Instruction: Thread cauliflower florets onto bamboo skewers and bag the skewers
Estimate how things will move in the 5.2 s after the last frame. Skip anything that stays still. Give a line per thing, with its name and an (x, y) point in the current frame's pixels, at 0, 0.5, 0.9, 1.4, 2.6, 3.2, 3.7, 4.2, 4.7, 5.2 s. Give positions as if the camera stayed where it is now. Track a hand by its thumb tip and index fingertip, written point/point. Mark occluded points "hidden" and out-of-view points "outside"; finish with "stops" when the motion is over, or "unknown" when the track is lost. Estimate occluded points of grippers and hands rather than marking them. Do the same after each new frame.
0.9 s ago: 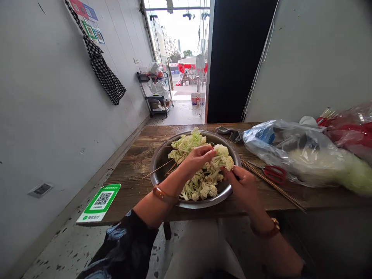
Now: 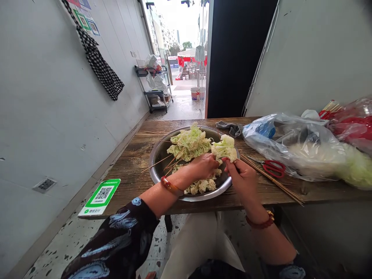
bamboo skewer loaded with cauliflower: (225, 150) (225, 150) (226, 150) (227, 151) (232, 148) (238, 152) (232, 174) (234, 172) (227, 173) (227, 173)
left hand: (214, 171)/(215, 171) (213, 172)/(215, 171) (212, 146)/(210, 151) (215, 153)/(214, 150) unknown
right hand: (226, 160)/(226, 173) (227, 160)/(224, 169) (228, 160)/(223, 163) (229, 163)/(226, 172) (233, 160)/(227, 161) (239, 165)/(234, 167) (236, 185)/(233, 192) (239, 187)/(231, 185) (234, 188)/(231, 200) (233, 188)/(237, 204)

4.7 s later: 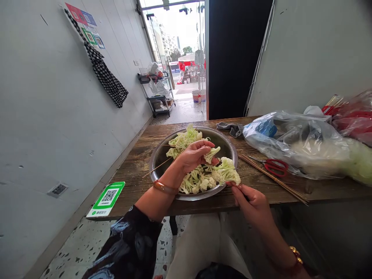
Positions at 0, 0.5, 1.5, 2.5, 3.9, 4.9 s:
bamboo skewer loaded with cauliflower: (226, 173) (226, 173) (226, 172) (227, 172) (227, 169) (221, 164)
left hand: (213, 149)/(214, 147) (213, 148)/(211, 149) (215, 148)/(212, 148) (214, 152)/(212, 152) (217, 156)/(214, 157) (218, 151)/(216, 151)
right hand: (232, 187)/(230, 199) (232, 188)/(237, 203) (233, 187)/(239, 203) (234, 186)/(244, 201) (232, 183)/(229, 191) (228, 184)/(223, 179)

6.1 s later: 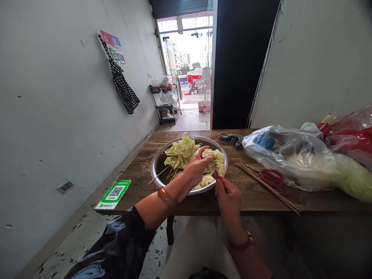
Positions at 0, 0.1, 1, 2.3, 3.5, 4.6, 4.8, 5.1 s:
bamboo skewer loaded with cauliflower: (216, 163) (215, 163) (211, 160) (216, 171) (230, 161) (228, 167) (226, 170) (221, 171)
small white cauliflower floret: hidden hidden hidden hidden hidden (204, 159) (200, 159) (196, 158)
left hand: (218, 156)/(212, 147) (216, 156)/(210, 148) (218, 165)/(212, 154) (218, 160)/(210, 151) (208, 165)/(213, 166) (203, 161)/(202, 160) (199, 161)/(200, 153) (200, 157)/(197, 160)
right hand: (217, 178)/(212, 186) (216, 178)/(210, 182) (215, 178)/(209, 181) (219, 182)/(218, 197) (233, 173)/(229, 171) (231, 182)/(227, 180) (229, 183)/(224, 181) (224, 186)/(220, 184)

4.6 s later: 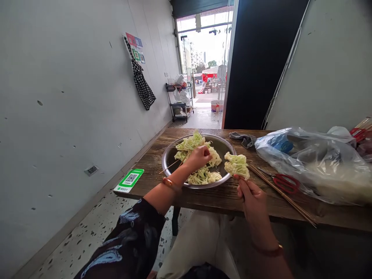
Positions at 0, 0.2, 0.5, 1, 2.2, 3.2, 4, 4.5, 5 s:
bamboo skewer loaded with cauliflower: (237, 166) (234, 168) (229, 169) (222, 173) (218, 174) (220, 175) (217, 173) (216, 173) (218, 170)
small white cauliflower floret: (213, 155) (209, 155) (205, 154) (207, 155) (212, 162) (207, 158) (214, 154) (209, 153) (214, 155)
left hand: (212, 157)/(210, 156) (208, 157)/(210, 149) (210, 153)/(206, 156) (207, 150)/(204, 155) (212, 160)/(211, 157) (206, 155)/(204, 154) (210, 153)/(209, 153) (204, 149)/(203, 152) (209, 152)/(207, 157)
right hand: (239, 180)/(235, 178) (237, 181)/(232, 179) (232, 183)/(228, 181) (225, 187)/(221, 189) (223, 188)/(221, 199) (224, 190)/(224, 203) (222, 185)/(220, 194) (220, 186)/(221, 198) (222, 184)/(226, 199)

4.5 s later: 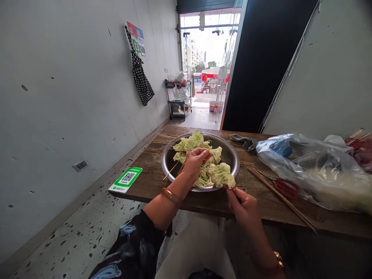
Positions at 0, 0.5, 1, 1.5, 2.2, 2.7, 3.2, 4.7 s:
bamboo skewer loaded with cauliflower: (221, 175) (225, 173) (227, 174) (227, 175) (226, 176) (228, 177) (230, 177) (225, 173)
small white cauliflower floret: (216, 154) (221, 157) (224, 158) (223, 153) (222, 151) (225, 153) (227, 154) (225, 158)
left hand: (211, 150)/(209, 153) (216, 153)/(213, 158) (219, 155)/(216, 158) (220, 156)/(217, 158) (219, 155)/(216, 155) (221, 157)/(218, 156) (220, 158)/(220, 160) (222, 159)/(220, 164)
right hand: (227, 190)/(226, 202) (230, 187)/(232, 203) (232, 188)/(233, 204) (232, 190)/(234, 206) (232, 191)/(237, 209) (234, 192)/(237, 209) (236, 192)/(241, 211) (226, 188)/(229, 203)

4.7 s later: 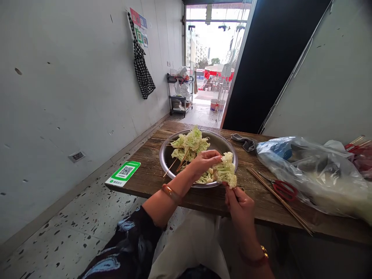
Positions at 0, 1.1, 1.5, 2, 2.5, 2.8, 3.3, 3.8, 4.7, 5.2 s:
bamboo skewer loaded with cauliflower: (226, 172) (245, 168) (242, 173) (242, 174) (240, 175) (241, 175) (237, 174) stops
small white cauliflower floret: (227, 157) (250, 156) (247, 160) (245, 161) (244, 161) (244, 161) (239, 161) stops
pale green cauliflower floret: hidden hidden hidden hidden hidden hidden (208, 160) (204, 153) (206, 149) (202, 146)
left hand: (225, 158)/(222, 162) (211, 147)/(213, 152) (205, 151)/(206, 156) (201, 173)/(207, 173) (205, 163)/(207, 163) (209, 158)/(210, 156) (213, 156)/(210, 159) (208, 152)/(201, 157) (205, 152)/(204, 148) (206, 151)/(202, 147)
right hand: (226, 187)/(228, 202) (245, 183)/(240, 182) (243, 188)/(240, 192) (242, 190)/(239, 192) (242, 190)/(240, 198) (242, 190)/(240, 198) (240, 189)/(239, 201) (238, 190)/(237, 200) (238, 190)/(237, 199) (238, 190)/(239, 202)

